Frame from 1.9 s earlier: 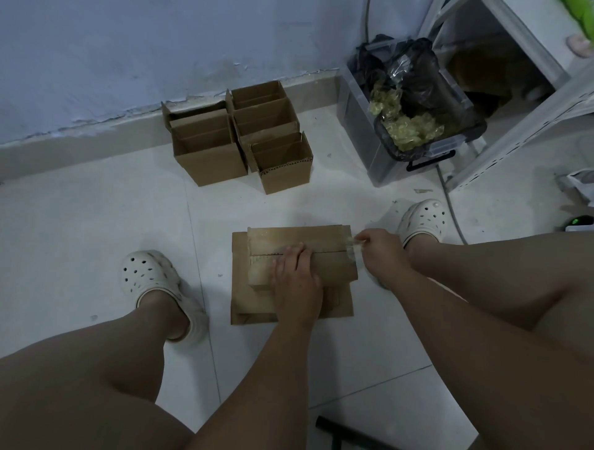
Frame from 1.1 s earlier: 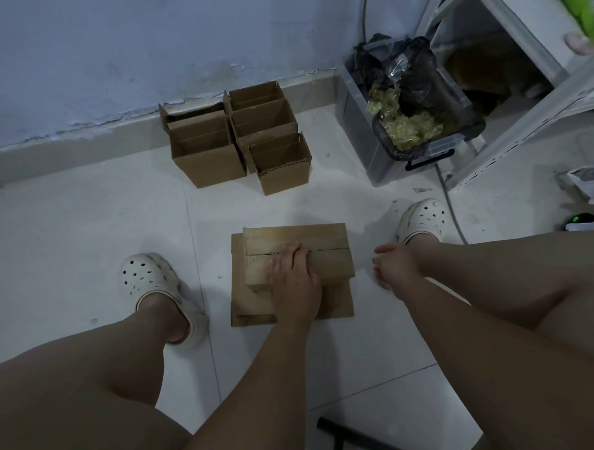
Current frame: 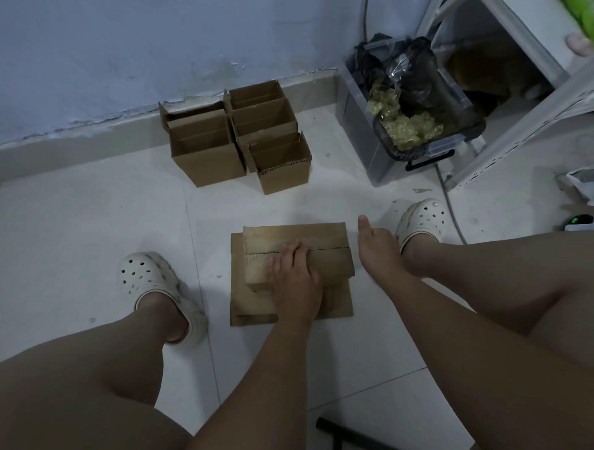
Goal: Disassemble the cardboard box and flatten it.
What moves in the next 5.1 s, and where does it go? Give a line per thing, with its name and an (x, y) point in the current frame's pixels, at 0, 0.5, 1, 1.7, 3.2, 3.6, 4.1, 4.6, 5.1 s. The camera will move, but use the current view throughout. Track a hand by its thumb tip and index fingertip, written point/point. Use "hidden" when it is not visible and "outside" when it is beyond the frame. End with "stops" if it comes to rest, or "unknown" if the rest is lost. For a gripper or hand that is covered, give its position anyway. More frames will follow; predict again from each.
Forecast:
cardboard box marked 4-3: (297, 253) (298, 253) (297, 253) (297, 253) (295, 237) (296, 237) (298, 250) (295, 263) (296, 265)
strip of clear packing tape: (373, 232) (358, 238) (360, 228) (367, 221) (415, 125) hidden hidden hidden hidden
left hand: (307, 267)/(305, 246) (306, 265)/(304, 245) (306, 265)/(303, 244) (306, 265)/(303, 244) (324, 255)/(316, 226) (315, 244)/(318, 231) (317, 273)/(326, 264) (282, 282)/(278, 250) (276, 285)/(255, 252)
right hand: (363, 215)/(359, 251) (361, 239)/(345, 225) (355, 229)/(348, 204) (356, 217)/(363, 206) (423, 127)/(419, 119) (342, 191)/(337, 189) (332, 249)/(337, 242) (341, 258)/(343, 261) (356, 245)/(344, 244)

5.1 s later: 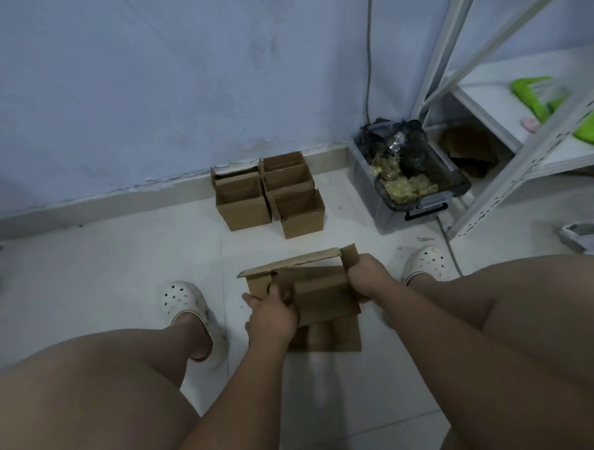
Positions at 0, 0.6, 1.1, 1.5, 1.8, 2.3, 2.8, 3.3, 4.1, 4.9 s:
cardboard box marked 4-3: (304, 286) (332, 257) (328, 259) (316, 278) (303, 275) (305, 287) (308, 280) (304, 287) stops
small cardboard box with printed edges: (301, 213) (301, 213) (301, 213) (301, 213) (301, 213) (301, 213) (301, 213) (301, 213) (318, 209) (320, 279)
left hand: (288, 304)/(274, 277) (246, 249)/(254, 254) (276, 297)/(277, 298) (263, 300)/(263, 293) (257, 304)/(257, 303) (291, 308)/(287, 288) (299, 300)/(295, 289) (293, 232)/(288, 230) (287, 233)/(291, 224) (304, 277)/(301, 278)
right hand: (354, 272)/(345, 272) (372, 268)/(372, 266) (400, 255)/(381, 253) (373, 299)/(382, 304) (358, 314)/(356, 280) (350, 320)/(350, 306) (322, 273)/(322, 262) (325, 267)/(325, 267) (328, 209)/(350, 208) (337, 296)/(332, 254)

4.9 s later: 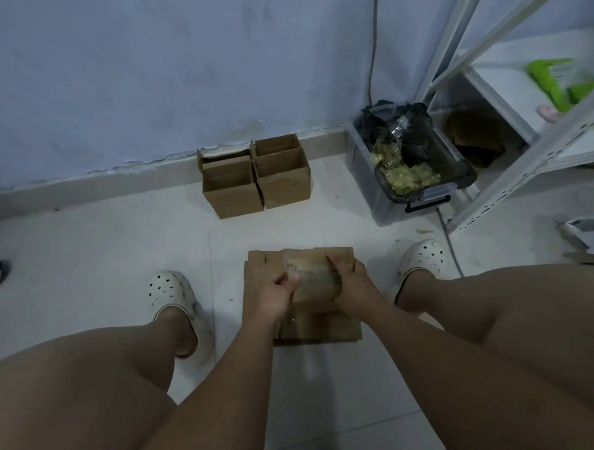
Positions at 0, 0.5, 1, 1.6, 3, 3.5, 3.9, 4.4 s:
small cardboard box with printed edges: (314, 276) (315, 300) (314, 301) (314, 300) (313, 299) (312, 299) (312, 296) (315, 292)
strip of clear packing tape: (314, 276) (314, 296) (313, 298) (313, 297) (301, 296) (298, 294) (295, 291) (303, 287)
left hand: (297, 275)/(294, 274) (296, 301)/(296, 303) (294, 301)/(295, 306) (295, 298)/(296, 303) (282, 294)/(283, 296) (269, 290)/(277, 296) (280, 292)/(279, 292) (290, 283)/(295, 286)
right hand: (332, 295)/(327, 250) (333, 296)/(340, 284) (332, 297)/(336, 297) (335, 294)/(341, 266) (314, 312)/(289, 287) (313, 315)/(289, 286) (309, 316)/(296, 288) (302, 315)/(298, 285)

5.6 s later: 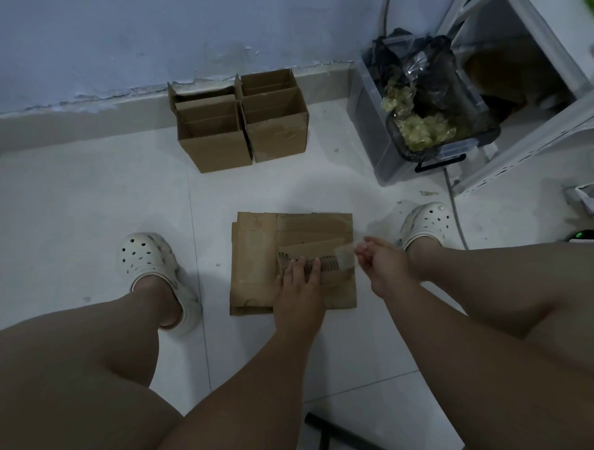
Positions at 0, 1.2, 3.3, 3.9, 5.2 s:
small cardboard box with printed edges: (313, 263) (315, 262) (317, 261) (317, 260) (321, 249)
strip of clear packing tape: (346, 255) (361, 255) (380, 269) (352, 228) hidden
left hand: (314, 288)/(313, 259) (316, 286)/(314, 250) (315, 285)/(316, 250) (318, 280)/(318, 252) (319, 268)/(317, 254)
right hand: (369, 246)/(363, 239) (373, 242)/(371, 240) (381, 266)/(385, 261) (359, 225)/(360, 219) unknown

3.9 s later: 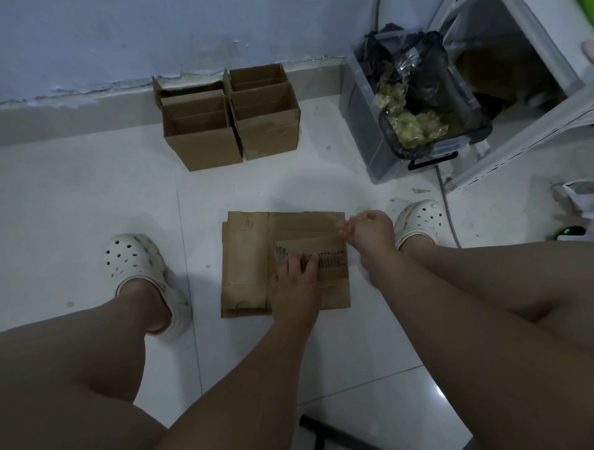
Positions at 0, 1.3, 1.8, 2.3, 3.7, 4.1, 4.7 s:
small cardboard box with printed edges: (310, 261) (315, 249) (316, 250) (316, 246) (317, 239) (330, 237) (295, 256)
left hand: (311, 281)/(311, 252) (313, 268)/(311, 254) (318, 279)/(316, 268) (324, 277)/(321, 269) (285, 255)/(266, 238) (309, 253)/(301, 250) (263, 257)/(245, 246)

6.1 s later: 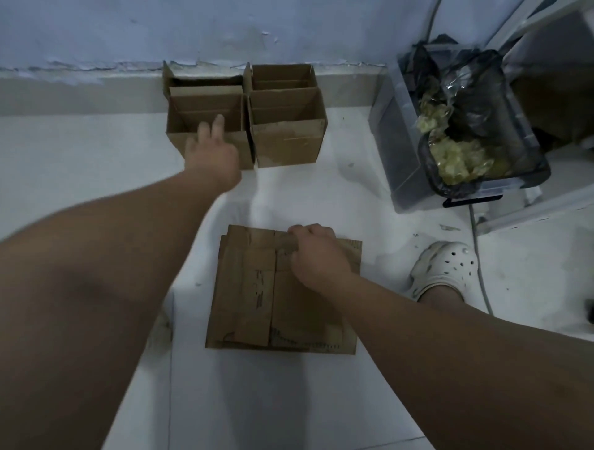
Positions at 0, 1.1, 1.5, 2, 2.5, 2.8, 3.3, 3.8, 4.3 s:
plain brown cardboard box: (209, 133) (302, 187) (327, 241) (324, 283) (315, 281) stops
left hand: (227, 164)/(221, 158) (218, 183)/(246, 215) (256, 270)/(262, 267) (283, 261)/(275, 268) (274, 263)/(280, 275) (275, 295)/(285, 302) (280, 275)/(286, 278) (301, 284)/(295, 287) (299, 283)/(296, 278)
right hand: (299, 250)/(291, 226) (383, 200)/(345, 216) (392, 237)/(383, 247) (350, 278)/(357, 269) (304, 301)/(307, 255) (311, 303)/(309, 254) stops

